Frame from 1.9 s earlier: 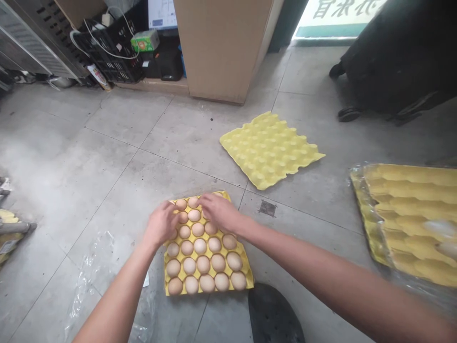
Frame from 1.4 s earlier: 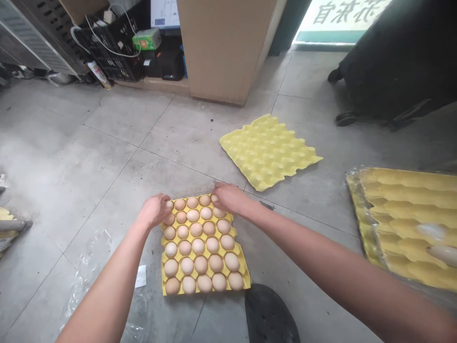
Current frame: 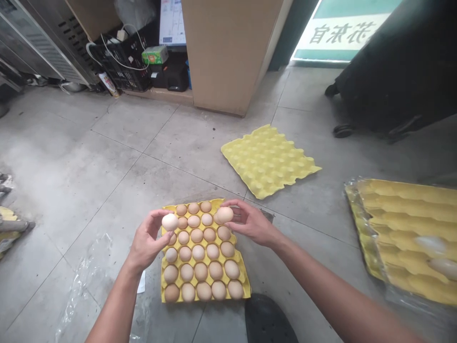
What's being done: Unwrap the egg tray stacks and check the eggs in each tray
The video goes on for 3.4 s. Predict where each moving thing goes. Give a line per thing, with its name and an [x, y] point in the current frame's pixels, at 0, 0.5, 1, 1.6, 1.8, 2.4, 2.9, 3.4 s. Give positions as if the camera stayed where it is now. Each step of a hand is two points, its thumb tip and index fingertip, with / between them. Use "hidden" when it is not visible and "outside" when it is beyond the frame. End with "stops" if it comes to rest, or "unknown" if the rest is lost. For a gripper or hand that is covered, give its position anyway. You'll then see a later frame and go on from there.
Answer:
pale cream egg: [170, 222] [171, 210] [170, 210] [169, 209] [168, 209] hidden hidden hidden
brown egg: [224, 214] [220, 204] hidden hidden hidden hidden hidden [218, 204]
brown egg: [181, 210] [181, 210] [183, 208] [180, 214] [180, 223] [181, 211] hidden hidden
left hand: [172, 229]/[168, 212] [172, 214]/[171, 207] [180, 214]/[188, 209] [180, 218]/[179, 202] [184, 234]/[183, 213] [180, 218]/[183, 207] [185, 210]/[189, 206] [191, 210]/[190, 195]
right hand: [225, 223]/[223, 208] [221, 209]/[216, 199] [211, 206]/[207, 207] [209, 206]/[203, 194] [212, 221]/[208, 206] [211, 219]/[203, 208] [204, 207]/[203, 210] [241, 213]/[233, 210]

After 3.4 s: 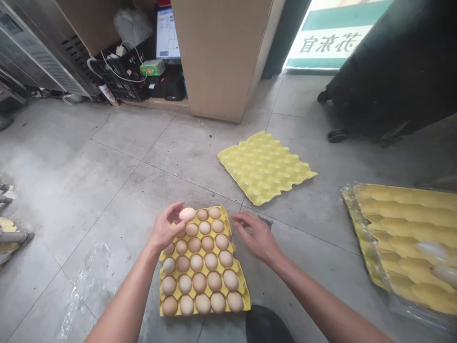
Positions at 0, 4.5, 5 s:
clear plastic wrap with label: [89, 286] [95, 240] [119, 210]
yellow egg tray cover: [7, 236] outside outside
clear plastic wrap with label: hidden [1, 318] [49, 300]
left hand: [188, 219]/[186, 203] outside unknown
right hand: [237, 221]/[230, 218] [92, 230]/[101, 222] [110, 237]/[107, 227]

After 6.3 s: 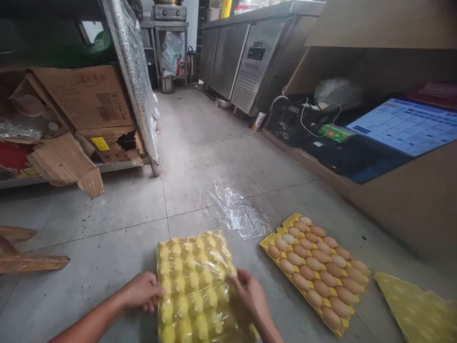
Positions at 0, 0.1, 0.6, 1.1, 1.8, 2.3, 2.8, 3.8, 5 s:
yellow egg tray cover: [198, 289] [201, 285] [202, 281] [202, 279] [202, 282] [201, 283] [202, 285] [202, 287] [205, 292]
clear plastic wrap with label: [202, 284] [205, 285] [205, 278] [205, 276] [206, 279] [205, 279] [205, 280] [206, 282] [223, 300]
left hand: [167, 296]/[160, 302] [172, 342]/[167, 342] [182, 245]/[174, 253] [183, 247]/[177, 252] [181, 249]/[177, 251] [181, 248]/[177, 251] [183, 249]/[177, 252] [183, 247]/[176, 252] [259, 333]/[252, 321]
right hand: [227, 270]/[229, 278] [229, 250]/[229, 248] [240, 285]/[236, 293] [239, 291]/[240, 290] [243, 298]/[244, 288] [241, 297]/[235, 289] [242, 299]/[240, 290] [243, 300]/[242, 298] [258, 331]/[250, 329]

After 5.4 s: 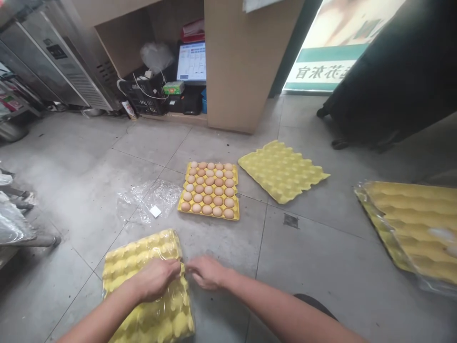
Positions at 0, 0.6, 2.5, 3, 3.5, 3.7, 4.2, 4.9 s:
yellow egg tray cover: [146, 291] [144, 295] [152, 281] [151, 283] [146, 288] [138, 295] [123, 302] [123, 302]
clear plastic wrap with label: [161, 286] [132, 291] [138, 258] [75, 290] [98, 317] [108, 339] outside [99, 340]
left hand: [175, 275]/[175, 280] [82, 293]/[63, 310] [156, 213]/[152, 212] [32, 285]/[27, 294] [69, 321]/[78, 304] [98, 303]/[99, 287] [88, 324]/[94, 318] outside/[98, 328]
right hand: [194, 275]/[187, 277] [185, 273]/[188, 282] [191, 261]/[188, 268] [189, 258]/[189, 267] [174, 261]/[182, 260] [151, 283]/[155, 278] [102, 308]/[107, 302] [103, 327]/[109, 317]

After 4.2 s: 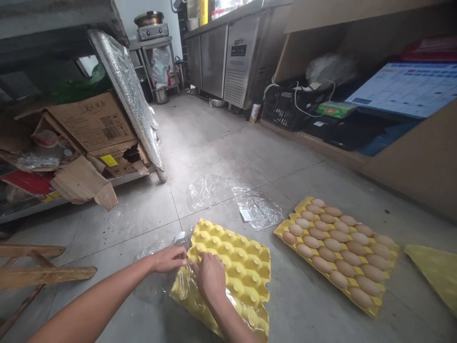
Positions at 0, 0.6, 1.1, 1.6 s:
left hand: [186, 262]/[184, 260] [174, 287]/[184, 270] [181, 270]/[177, 273] [186, 267]/[182, 267]
right hand: [196, 261]/[199, 259] [191, 275]/[196, 272] [188, 277]/[186, 286] [194, 278]/[193, 291]

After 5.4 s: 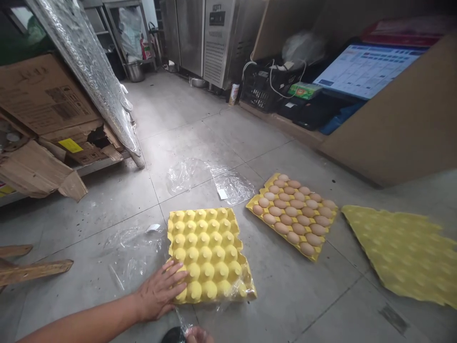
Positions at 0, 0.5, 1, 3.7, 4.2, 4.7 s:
clear plastic wrap with label: hidden hidden [158, 277] [168, 259] [168, 267] [168, 267]
left hand: [169, 302]/[187, 285] [168, 304]/[187, 289] [168, 306]/[191, 291] [251, 251]/[247, 247] [266, 305]/[254, 290] [187, 270]/[185, 266]

